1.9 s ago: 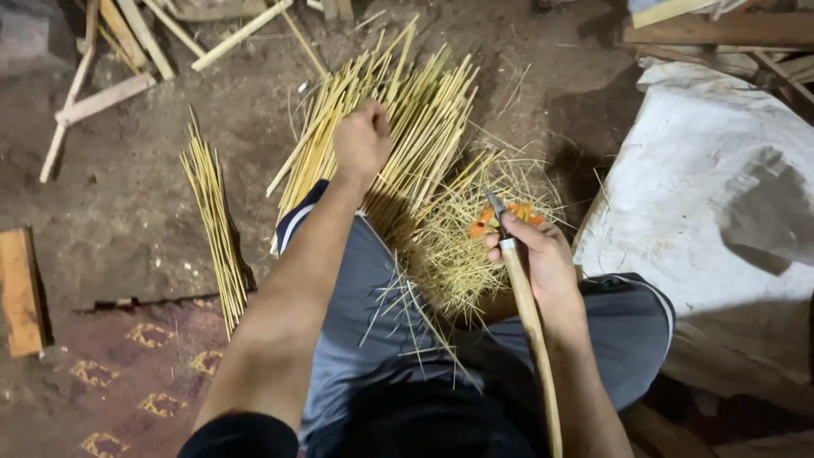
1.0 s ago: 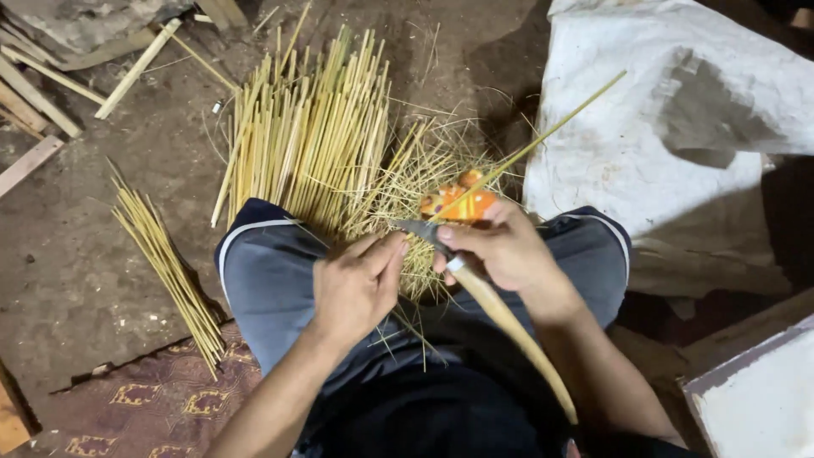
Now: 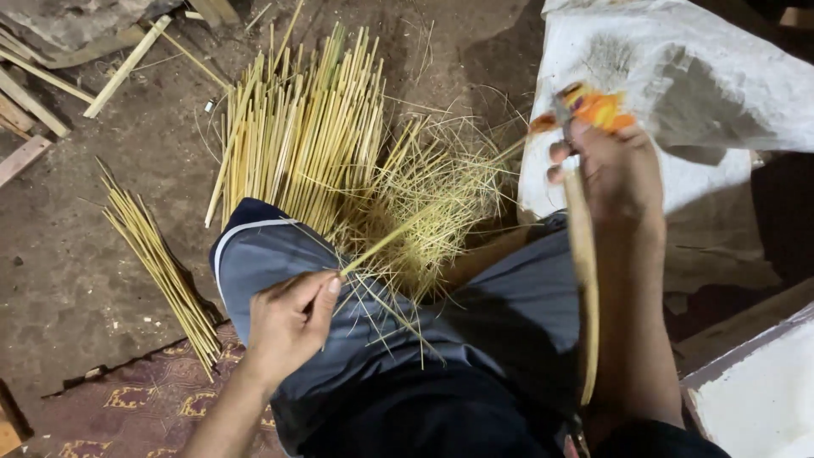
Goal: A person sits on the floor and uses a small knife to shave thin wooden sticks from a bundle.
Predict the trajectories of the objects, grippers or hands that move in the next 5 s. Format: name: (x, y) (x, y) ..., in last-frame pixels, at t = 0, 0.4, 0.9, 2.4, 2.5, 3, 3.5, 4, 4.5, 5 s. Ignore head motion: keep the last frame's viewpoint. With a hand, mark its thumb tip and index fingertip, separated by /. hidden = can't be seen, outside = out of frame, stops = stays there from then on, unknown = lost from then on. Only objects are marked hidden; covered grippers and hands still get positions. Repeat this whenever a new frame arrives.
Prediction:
knife with long wooden handle: (582, 244) (518, 297) (534, 275) (503, 290) (517, 283) (506, 313) (505, 304) (628, 232) (488, 319) (580, 251)
thin bamboo stick: (430, 206) (492, 174) (485, 178) (382, 232) (389, 229) (483, 187) (447, 196) (423, 199) (476, 186) (428, 182)
left hand: (331, 281)/(342, 281) (381, 273)/(392, 264) (376, 275)/(392, 283) (435, 240)/(449, 244) (423, 256)/(425, 245) (381, 260)/(389, 255) (373, 250)/(380, 247) (326, 265)/(334, 261) (365, 263)/(373, 257) (328, 278)/(338, 274)
right hand: (578, 118)/(573, 116) (466, 216)/(459, 202) (492, 181)/(486, 168) (459, 192)/(447, 178) (479, 185)/(471, 173) (449, 223)/(441, 212) (460, 206)/(454, 199) (639, 119)/(632, 115) (438, 226)/(430, 210) (563, 129)/(559, 133)

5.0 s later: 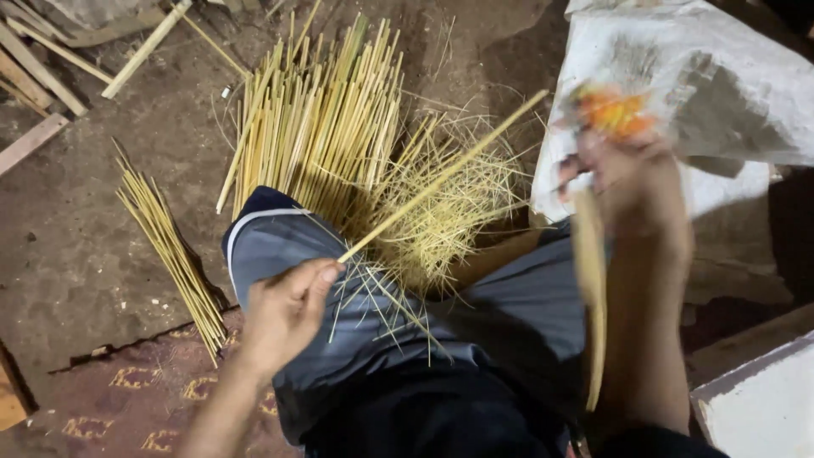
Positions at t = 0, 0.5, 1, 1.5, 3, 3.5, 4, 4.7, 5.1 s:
knife with long wooden handle: (590, 254) (606, 243) (492, 322) (517, 298) (395, 275) (282, 292) (368, 235) (469, 268) (529, 265)
thin bamboo stick: (439, 179) (428, 192) (442, 219) (404, 231) (189, 192) (145, 248) hidden hidden hidden
left hand: (334, 272)/(344, 267) (329, 283)/(339, 279) (380, 262)/(389, 258) (353, 265)/(360, 258) (200, 290)/(202, 284) (171, 288)/(169, 287) (261, 173)/(263, 170) (318, 105)/(314, 99) (449, 145)/(462, 137)
right hand: (580, 131)/(575, 135) (605, 130)/(595, 114) (435, 243)/(421, 230) (482, 196)/(476, 181) (314, 206)/(324, 208) (165, 237)/(184, 235) (285, 156)/(295, 156) (428, 176)/(423, 180) (528, 159)/(515, 132)

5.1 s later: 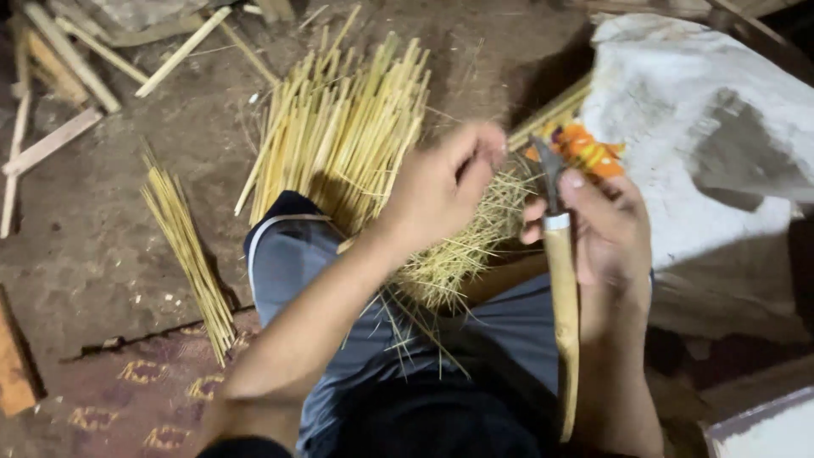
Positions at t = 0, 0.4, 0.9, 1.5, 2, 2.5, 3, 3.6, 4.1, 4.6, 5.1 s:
knife with long wooden handle: (563, 286) (542, 348) (604, 308) (610, 288) (624, 282) (598, 295) (575, 305) (582, 296) (560, 325) (536, 336) (571, 306)
thin bamboo stick: (541, 121) (558, 199) (480, 221) (474, 222) (464, 230) (502, 241) (509, 225) (504, 225) (517, 222) (517, 219) (485, 235)
left hand: (486, 161)/(501, 154) (441, 267)/(449, 259) (397, 284)/(403, 282) (391, 299)/(404, 294) (385, 306)/(398, 305) (399, 304)/(413, 302) (402, 296)/(415, 296) (398, 300)/(411, 303) (413, 300)/(425, 300) (405, 285)/(412, 284) (374, 294)/(383, 286)
right hand: (569, 180)/(556, 152) (504, 249)/(496, 231) (593, 193)/(582, 209) (607, 191)/(596, 187) (621, 176)/(613, 169) (584, 184)/(576, 184) (544, 214)/(533, 202) (547, 209)/(540, 198) (515, 244)/(501, 229) (493, 253)/(479, 233) (543, 212)/(536, 197)

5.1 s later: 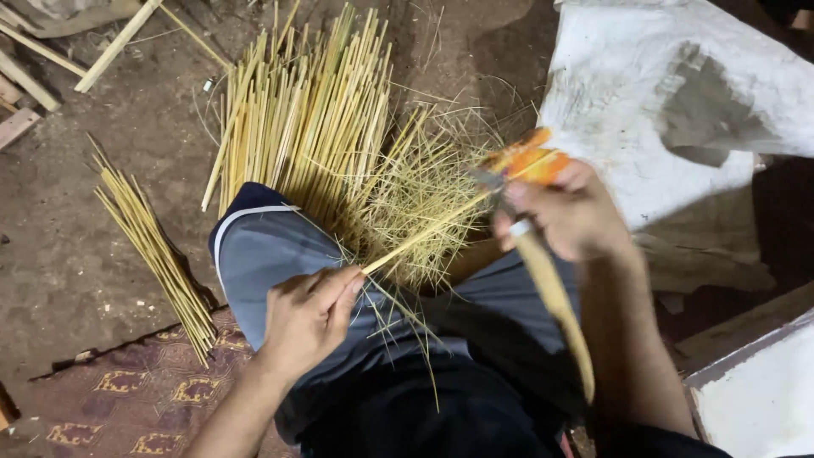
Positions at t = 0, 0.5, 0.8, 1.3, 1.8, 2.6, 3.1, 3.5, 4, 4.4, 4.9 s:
knife with long wooden handle: (547, 277) (509, 307) (570, 283) (556, 288) (523, 310) (614, 263) (609, 262) (532, 295) (527, 300) (513, 300) (568, 270)
thin bamboo stick: (458, 211) (364, 221) (470, 199) (480, 202) (475, 200) (424, 201) (420, 202) (457, 202) (455, 201) (447, 197) (453, 187)
left hand: (350, 280)/(359, 272) (424, 217)/(431, 216) (396, 242)/(396, 215) (376, 257)/(387, 249) (378, 254)/(390, 245) (325, 256)/(336, 248) (321, 254)/(332, 247) (354, 246)/(363, 240) (351, 246)/(360, 239) (349, 242)/(354, 237) (356, 258)/(361, 250)
right hand: (514, 184)/(507, 168) (465, 209)/(462, 212) (556, 178)/(550, 179) (521, 187)/(515, 175) (477, 216)/(469, 204) (601, 147)/(596, 143) (593, 146)/(593, 141) (491, 197)/(486, 185) (484, 203)/(481, 192) (479, 189)/(482, 192) (553, 155)/(559, 158)

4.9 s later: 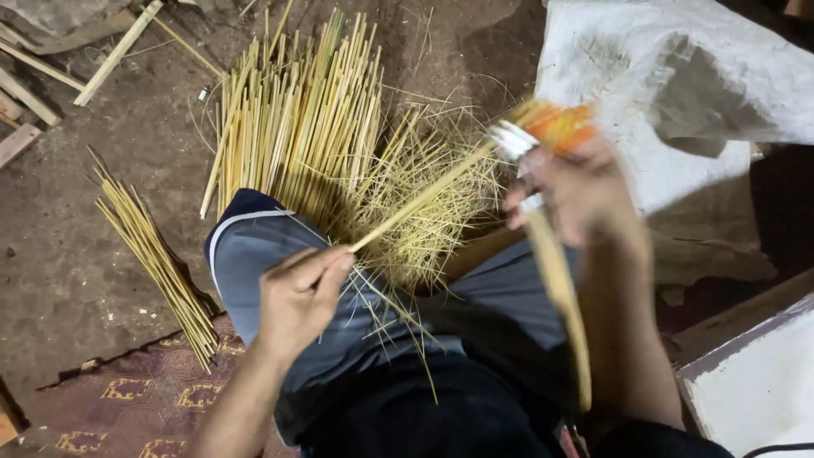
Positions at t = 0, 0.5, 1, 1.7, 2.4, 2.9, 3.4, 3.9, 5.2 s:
knife with long wooden handle: (555, 265) (557, 267) (527, 288) (573, 255) (537, 276) (510, 304) (511, 300) (519, 299) (352, 286)
thin bamboo stick: (439, 187) (451, 195) (452, 197) (232, 180) (497, 171) (505, 158) (477, 187) (463, 206) (160, 240)
left hand: (346, 260)/(351, 252) (345, 269)/(352, 262) (351, 274)/(360, 270) (304, 254)/(302, 237) (390, 250)/(398, 244) (389, 250)/(397, 241) (397, 249)/(408, 237) (390, 261)/(401, 258) (183, 302)/(191, 299)
right hand: (535, 152)/(541, 155) (520, 162)/(516, 158) (480, 200)/(471, 188) (560, 136)/(553, 132) (507, 170)/(501, 159) (461, 203)/(453, 186) (463, 213)/(454, 197) (468, 215)/(460, 199) (261, 222)/(267, 220)

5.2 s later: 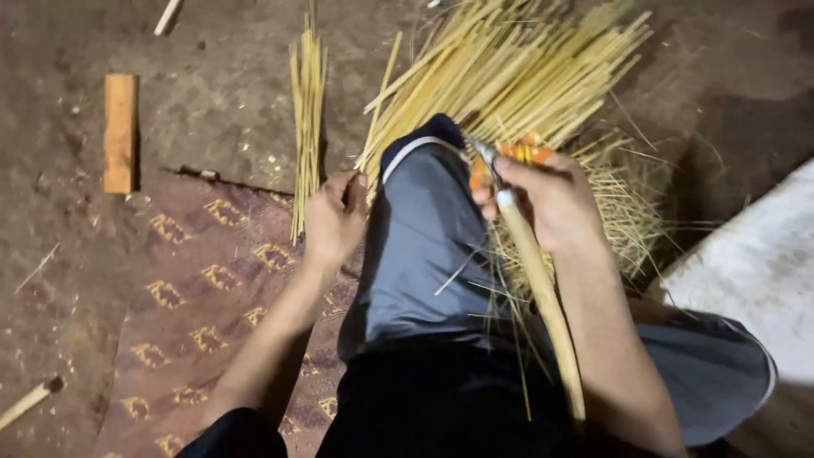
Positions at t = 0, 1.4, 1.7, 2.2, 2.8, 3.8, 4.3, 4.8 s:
knife with long wooden handle: (534, 271) (554, 232) (596, 289) (626, 339) (724, 382) (777, 403) (779, 403) (743, 389)
thin bamboo stick: hidden hidden hidden (639, 71) (746, 250) (671, 244) (635, 235) (660, 257)
left hand: (363, 181)/(365, 181) (476, 110)/(483, 110) (489, 109)/(485, 108) (590, 98)/(596, 94) (586, 248)/(601, 247) (519, 260)/(531, 269) (507, 258)/(517, 270) (513, 259)/(523, 273)
right hand: (495, 161)/(495, 160) (541, 100)/(536, 114) (599, 158)/(588, 165) (656, 227)/(647, 232) (766, 272)/(762, 259) outside outside (801, 277)/(794, 268)

